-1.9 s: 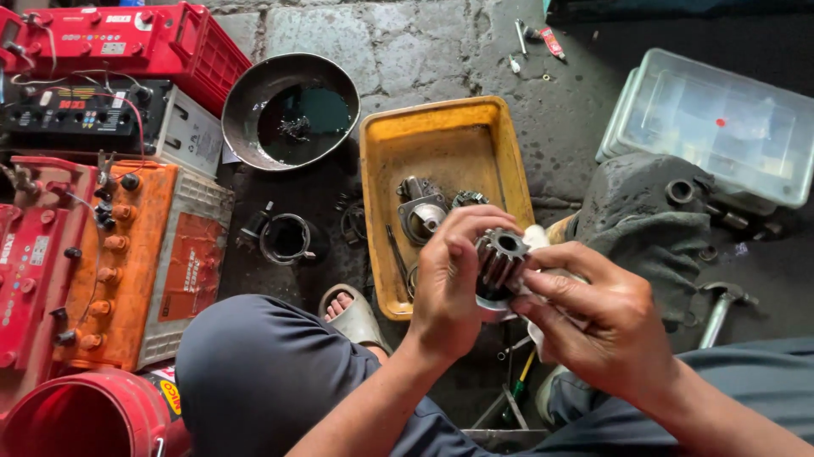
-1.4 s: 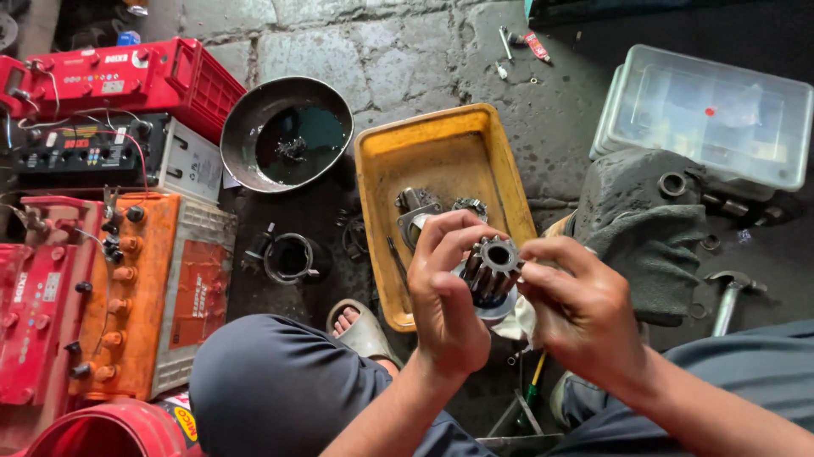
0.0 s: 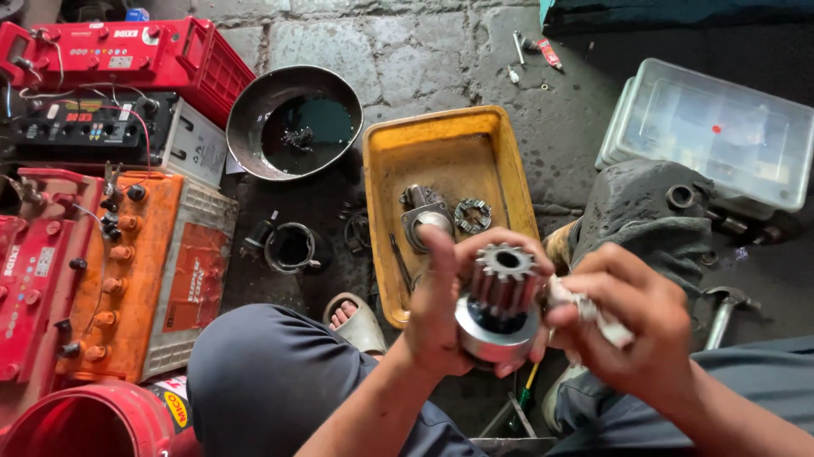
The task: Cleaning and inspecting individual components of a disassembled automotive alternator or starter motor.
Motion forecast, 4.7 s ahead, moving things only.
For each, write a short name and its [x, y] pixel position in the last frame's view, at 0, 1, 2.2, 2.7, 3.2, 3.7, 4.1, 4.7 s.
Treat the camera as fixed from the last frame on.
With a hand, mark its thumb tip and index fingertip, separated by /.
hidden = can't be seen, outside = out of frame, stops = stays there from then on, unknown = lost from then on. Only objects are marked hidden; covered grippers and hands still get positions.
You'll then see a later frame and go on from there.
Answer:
metal starter drive pinion gear: [499, 308] [561, 298] [599, 408] [564, 365] [517, 283] [508, 265] [520, 293] [524, 297]
white cleaning rag: [588, 314] [626, 298] [581, 342] [598, 313] [579, 292] [576, 328] [653, 307] [654, 312]
left hand: [429, 229]/[536, 273] [523, 285]/[559, 226] outside/[575, 416] outside/[601, 404] [565, 347]/[553, 281] [554, 301]/[502, 242] [565, 361]/[538, 267] [567, 359]/[538, 269]
right hand: [552, 304]/[561, 286] [580, 313]/[583, 267] [585, 382]/[551, 364] [626, 407]/[546, 345] [558, 299]/[532, 277] [586, 317]/[544, 292] [753, 245]/[695, 251] [716, 246]/[670, 255]

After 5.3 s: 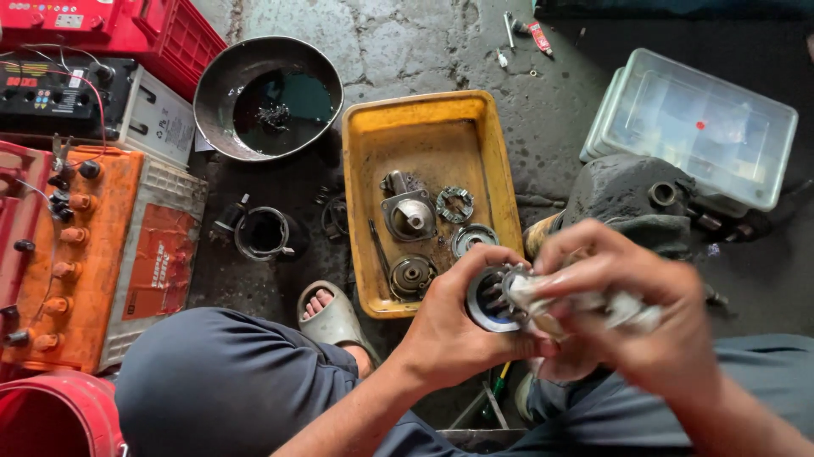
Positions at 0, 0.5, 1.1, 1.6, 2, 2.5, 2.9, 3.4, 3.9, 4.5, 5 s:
metal starter drive pinion gear: [497, 297] [489, 303] [491, 299] [494, 300] [484, 289] [484, 300] [477, 309] [477, 312] [474, 311] [470, 295] [474, 297]
white cleaning rag: [585, 308] [540, 334] [544, 335] [576, 315] [591, 283] [540, 315] [507, 276] [509, 292] [506, 275] [504, 311] [510, 321]
left hand: [549, 354]/[521, 270] [509, 309]/[496, 284] [524, 325]/[513, 291] [530, 324]/[511, 300] [517, 311]/[495, 296] [509, 317]/[483, 300] [476, 312]/[465, 298] [476, 313]/[464, 299] [478, 314]/[465, 300] [467, 301]/[463, 284] [464, 294]/[460, 278]
right hand: [559, 312]/[549, 288] [506, 323]/[505, 299] [520, 273]/[512, 271] [608, 234]/[543, 242] [619, 233]/[614, 222] [521, 315]/[514, 288] [508, 327]/[511, 305] [502, 325]/[507, 305] [517, 334]/[497, 310] [513, 331]/[490, 286] [506, 320]/[508, 296]

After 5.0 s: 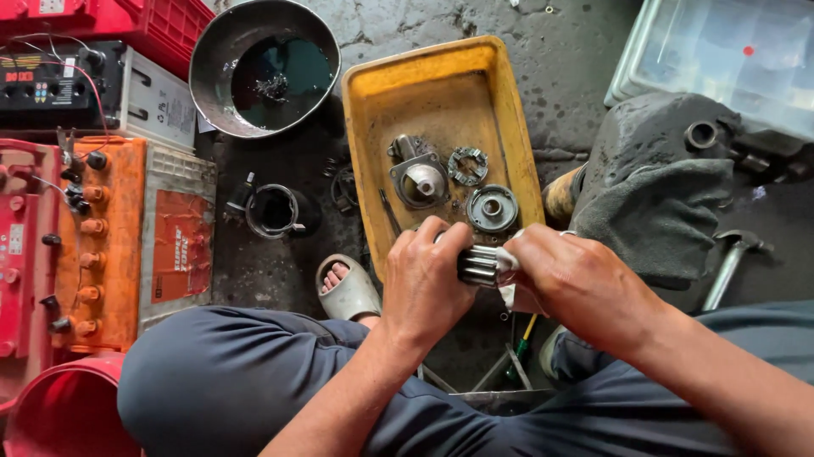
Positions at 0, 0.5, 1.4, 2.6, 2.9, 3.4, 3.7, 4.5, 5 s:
metal starter drive pinion gear: [480, 265] [480, 253] [465, 244] [483, 261] [489, 266] [484, 268] [490, 275] [487, 274] [483, 267]
white cleaning rag: [519, 289] [539, 350] [568, 263] [562, 289] [553, 294] [544, 294] [542, 293] [533, 280] [532, 284]
left hand: [469, 263]/[463, 246] [470, 253]/[481, 232] [509, 263]/[486, 252] [505, 281]/[481, 267] [508, 280]/[486, 261] [506, 284]/[485, 264] [488, 283]/[479, 264] [476, 281]/[474, 260] [477, 272]/[472, 255]
right hand: [515, 287]/[516, 263] [516, 286]/[506, 294] [577, 238]/[556, 219] [553, 256]/[541, 239] [552, 276]/[530, 262] [520, 290]/[514, 264] [520, 277]/[522, 257] [528, 290]/[519, 259] [511, 280]/[515, 265]

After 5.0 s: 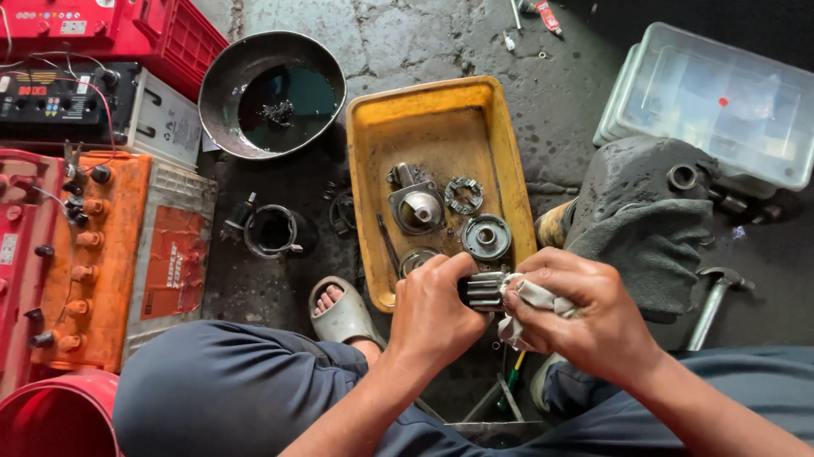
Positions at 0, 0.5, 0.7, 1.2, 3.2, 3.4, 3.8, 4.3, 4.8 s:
metal starter drive pinion gear: [482, 291] [480, 294] [480, 295] [484, 308] hidden [519, 351] [513, 318] [509, 319] [490, 312]
white cleaning rag: [529, 308] [526, 323] [522, 322] [539, 284] hidden [546, 320] [524, 272] [562, 257] [563, 257]
right hand: [509, 304]/[513, 289] [507, 325]/[504, 291] [514, 325]/[508, 294] [512, 334]/[517, 317] unknown

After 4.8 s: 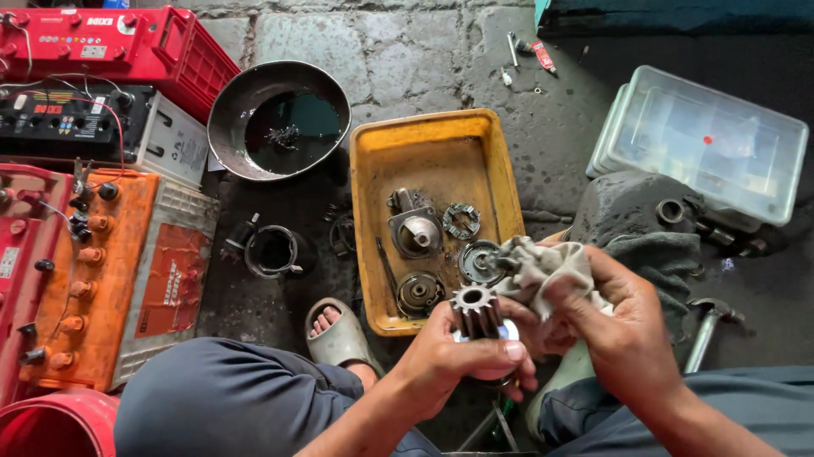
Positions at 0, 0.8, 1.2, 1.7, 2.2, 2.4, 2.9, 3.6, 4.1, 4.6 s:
metal starter drive pinion gear: [482, 330] [478, 330] [451, 303] [459, 287] [548, 243] [584, 203] [643, 150] [538, 253] [504, 308] [482, 320]
white cleaning rag: [549, 279] [548, 303] [525, 300] [508, 312] [569, 321] [566, 319] [593, 284] [600, 271] [556, 299] [511, 323]
left hand: [514, 347]/[528, 325] [499, 331]/[528, 294] [427, 260]/[491, 269] [432, 268]/[485, 247] [542, 345]/[530, 253] [548, 338]/[550, 298] [548, 319]/[551, 346] [494, 305]/[469, 217] [463, 318]/[459, 302] [488, 329]/[463, 316]
right hand: [558, 280]/[539, 260] [573, 272]/[566, 267] [509, 337]/[500, 281] [490, 342]/[516, 299] [594, 283]/[579, 270] [623, 255]/[602, 227] [678, 195]/[626, 173] [606, 262]/[573, 219] [546, 314]/[525, 278] [510, 335]/[529, 276]

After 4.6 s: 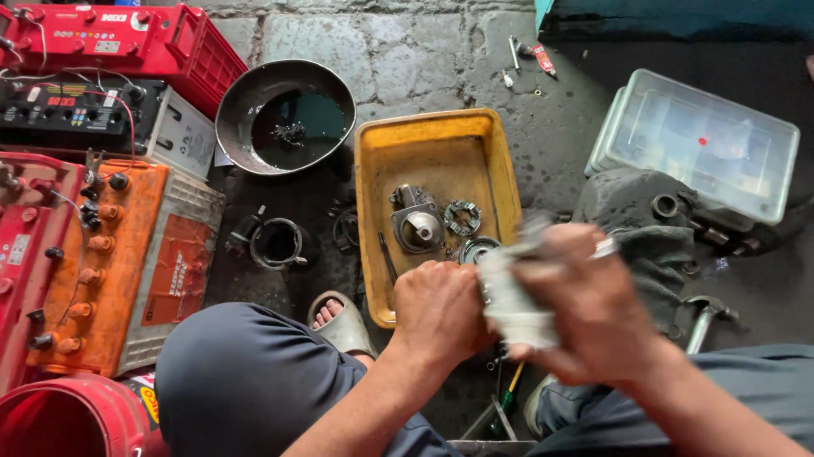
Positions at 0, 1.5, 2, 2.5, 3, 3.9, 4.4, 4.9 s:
metal starter drive pinion gear: [488, 302] [497, 282] [532, 326] [524, 312] [523, 317] [507, 299] [498, 288] [526, 324]
white cleaning rag: [519, 298] [671, 323] [572, 298] [546, 293] [644, 264] [564, 290] [592, 329] [621, 318]
left hand: [494, 310]/[470, 298] [478, 297]/[461, 296] [541, 384]/[546, 374] [515, 333]/[500, 329] [536, 397]/[533, 399] [547, 342]/[537, 314] [510, 289]/[487, 291] [532, 330]/[495, 313]
right hand: [518, 310]/[537, 253] [624, 242]/[600, 230] [563, 321]/[553, 282] [542, 272]/[532, 264] [682, 251]/[648, 226] [530, 335]/[523, 283] [577, 333]/[570, 292] [600, 319]/[589, 300]

